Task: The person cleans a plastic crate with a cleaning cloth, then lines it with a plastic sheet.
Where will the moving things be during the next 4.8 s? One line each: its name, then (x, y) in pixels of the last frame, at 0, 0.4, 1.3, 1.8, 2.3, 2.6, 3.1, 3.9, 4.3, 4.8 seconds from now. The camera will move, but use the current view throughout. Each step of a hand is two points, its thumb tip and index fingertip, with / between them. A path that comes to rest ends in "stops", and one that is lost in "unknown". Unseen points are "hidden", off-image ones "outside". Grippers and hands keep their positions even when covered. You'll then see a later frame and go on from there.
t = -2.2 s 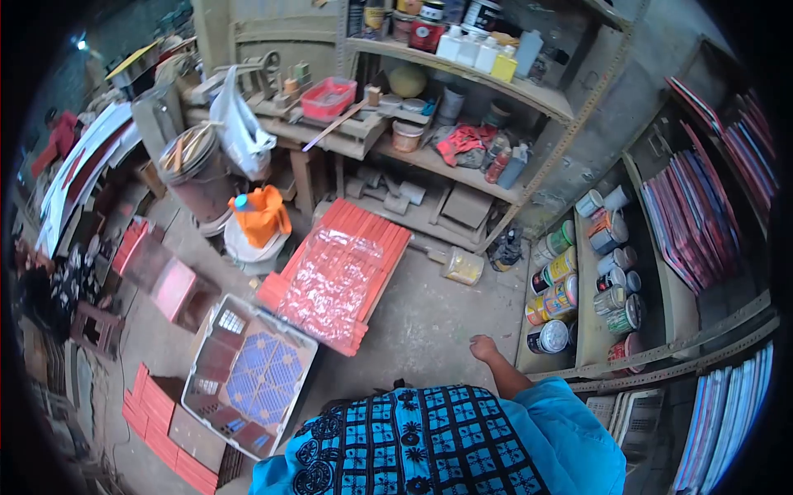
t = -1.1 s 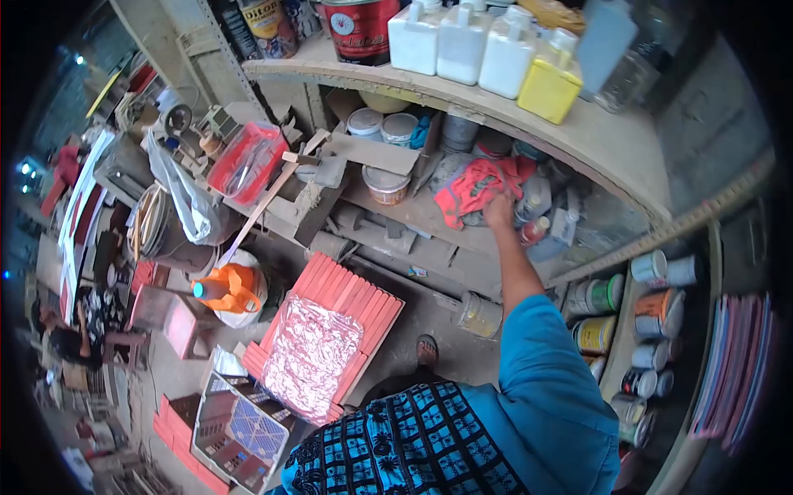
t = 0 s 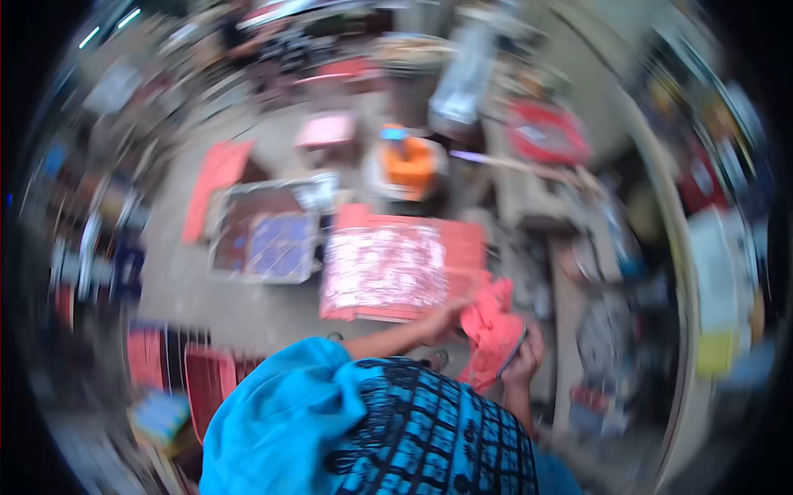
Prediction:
red cloth rag: (492, 332) (204, 341) (429, 308) (606, 351) hidden hidden hidden hidden hidden hidden
left hand: (468, 296)/(484, 303) (278, 278)/(303, 277) (289, 364)/(291, 362) (281, 355)/(284, 352) (206, 385)/(211, 385) (204, 384)/(209, 387) (192, 379)/(198, 381) (139, 314)/(141, 316) (135, 316)/(138, 317) (111, 319)/(116, 320)
right hand: (525, 332)/(520, 316) (275, 313)/(283, 277) (469, 304)/(487, 298) (576, 333)/(587, 344) (249, 292)/(250, 278) (256, 276)/(257, 267) (162, 266)/(164, 264) (154, 212)/(156, 210) (111, 244)/(112, 244) (96, 291)/(98, 293)

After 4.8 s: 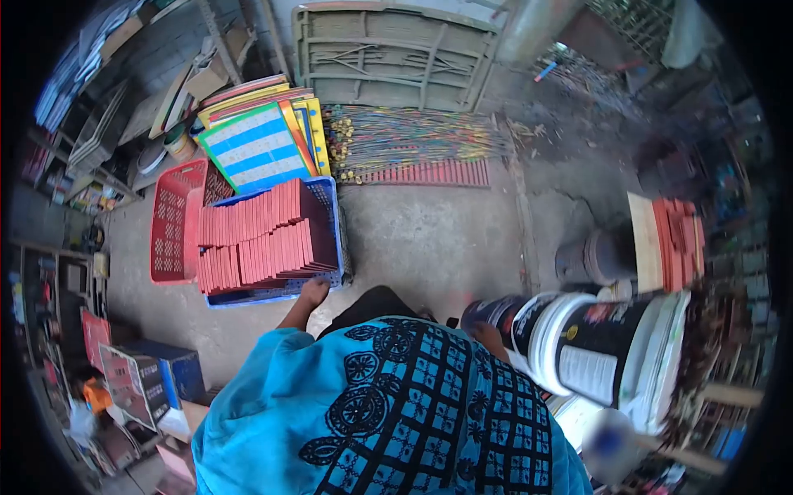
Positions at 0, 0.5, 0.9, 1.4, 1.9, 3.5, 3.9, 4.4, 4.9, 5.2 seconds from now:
blue-grey patterned cleaning cloth: hidden hidden outside outside outside outside (303, 42) (314, 120) (224, 394) (181, 408)
left hand: (327, 285)/(326, 286) (303, 300)/(304, 302) (297, 233)/(300, 234) (283, 165)/(285, 167) (264, 120)/(265, 124) (325, 223)/(322, 227) (278, 82)/(261, 82) (296, 151)/(302, 132) (222, 401)/(213, 375) (191, 412)/(185, 392)
right hand: (472, 330)/(473, 323) (387, 143)/(385, 139) (350, 35)/(349, 33) outside outside outside (316, 15)/(302, 18) (320, 94)/(302, 87) (235, 390)/(194, 375) (199, 411)/(161, 395)

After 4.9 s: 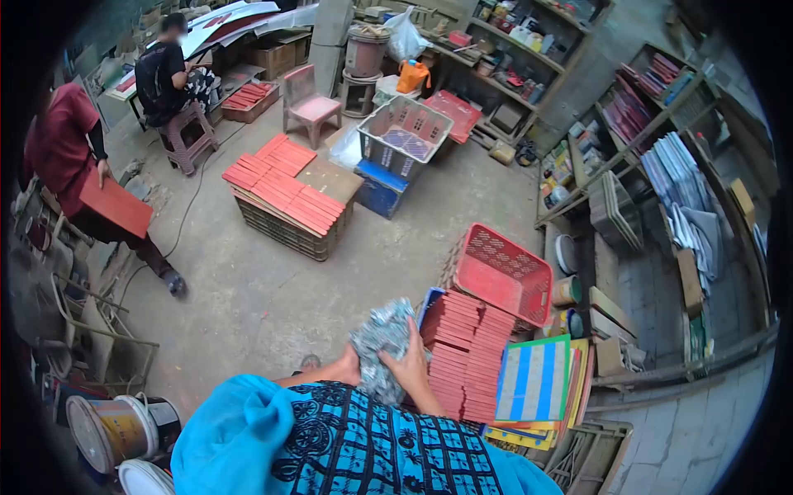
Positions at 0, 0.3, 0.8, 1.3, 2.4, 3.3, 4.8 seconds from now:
blue-grey patterned cleaning cloth: (384, 346) (386, 256) (472, 179) (454, 124) (390, 142) (392, 124) (384, 117)
left hand: (375, 328)/(404, 337) (372, 254)/(393, 263) (439, 179)/(441, 191) (389, 137)/(379, 139) (375, 127)/(371, 132) (376, 128)/(371, 134) (384, 120)/(375, 118)
right hand: (381, 360)/(416, 321) (375, 281)/(411, 244) (476, 184)/(488, 177) (462, 124)/(462, 125) (389, 141)/(386, 144) (388, 125)/(389, 123) (390, 120)/(390, 117)

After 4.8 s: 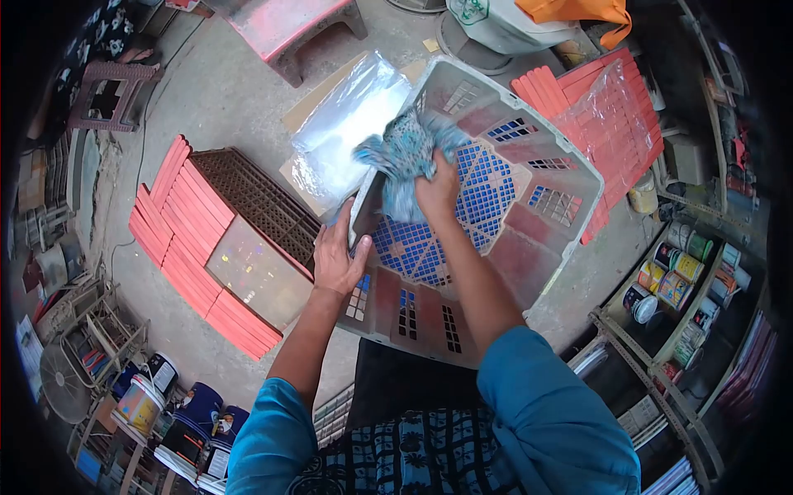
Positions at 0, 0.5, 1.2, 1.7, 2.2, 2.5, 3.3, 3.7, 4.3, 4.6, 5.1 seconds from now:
blue-grey patterned cleaning cloth: (406, 158) (377, 214) (396, 267) (399, 275) (398, 272) (449, 291) (486, 278) (517, 290) (597, 281) (650, 239) (649, 290)
grey plastic crate: (468, 208) (472, 207) (463, 224) (462, 225) (463, 224) (460, 226) (448, 236) (450, 238) (489, 274) (543, 350) (569, 446)
left hand: (370, 238)/(349, 202) (364, 242)/(345, 214) (359, 227)/(351, 199) (359, 226)/(351, 198) (358, 227)/(349, 200) (356, 229)/(346, 202) (366, 328)/(328, 326) (407, 352)/(389, 339) (465, 392)/(429, 391) (542, 431)/(519, 446) (604, 454)/(599, 464)
right hand: (424, 171)/(433, 151) (376, 241)/(383, 219) (374, 275)/(371, 260) (366, 286)/(359, 280) (370, 281)/(361, 269) (439, 296)/(433, 285) (498, 277)/(487, 262) (531, 290)/(526, 277) (614, 281)/(608, 256) (664, 240)/(655, 219) (663, 289)/(651, 275)

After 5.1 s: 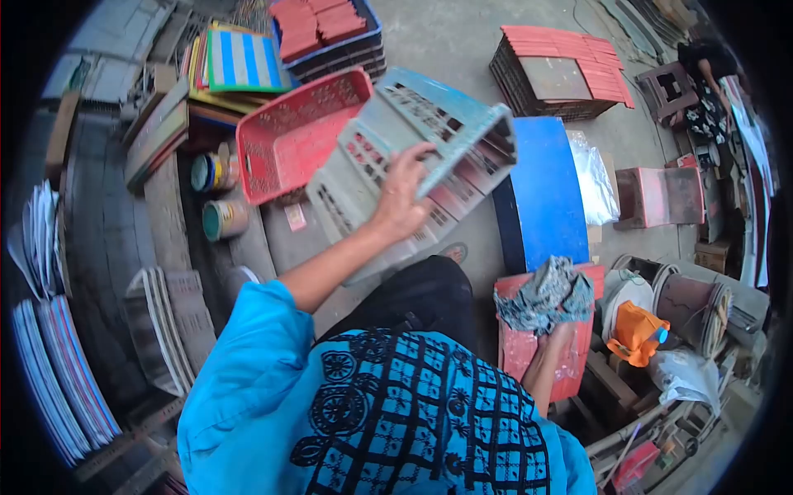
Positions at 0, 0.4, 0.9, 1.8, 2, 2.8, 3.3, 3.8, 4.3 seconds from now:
blue-grey patterned cleaning cloth: (545, 297) (530, 294) (509, 304) (472, 299) (486, 290) (568, 278) (574, 253) (582, 206) (568, 164)
grey plastic crate: (409, 167) (334, 268) (281, 298) (304, 264) (333, 254) (573, 136) (569, 160) (571, 163) (590, 164)
left hand: (424, 198)/(423, 181) (290, 268)/(286, 255) (301, 297)/(287, 280) (282, 275)/(279, 263) (292, 252)/(291, 238) (556, 74)/(551, 76) (543, 88)/(540, 92) (556, 103)/(553, 94) (562, 133)/(564, 135)
right hand: (558, 304)/(563, 293) (543, 299)/(545, 291) (521, 300)/(520, 291) (484, 298)/(480, 295) (497, 290)/(494, 283) (577, 289)/(582, 282) (579, 260)/(584, 261) (595, 212)/(589, 215) (598, 200)/(599, 199)

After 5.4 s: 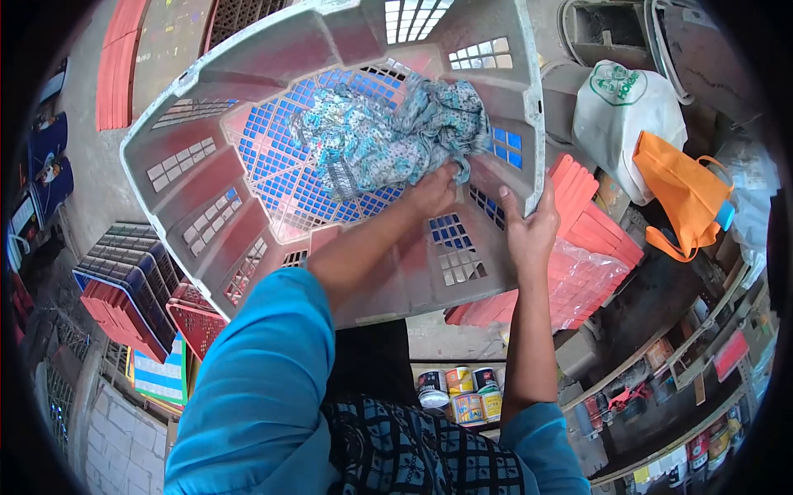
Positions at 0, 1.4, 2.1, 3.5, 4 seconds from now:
blue-grey patterned cleaning cloth: (390, 139) (412, 88) (411, 145) (419, 148) (438, 198)
grey plastic crate: (341, 161) (338, 143) (338, 151) (336, 155) (342, 163)
left hand: (451, 172)/(452, 161) (484, 62)/(482, 54) (490, 181)/(485, 161) (469, 230)/(461, 207) (493, 275)/(486, 237)
right hand: (509, 189)/(537, 167) (512, 194)/(526, 180) (510, 194)/(525, 181) stops

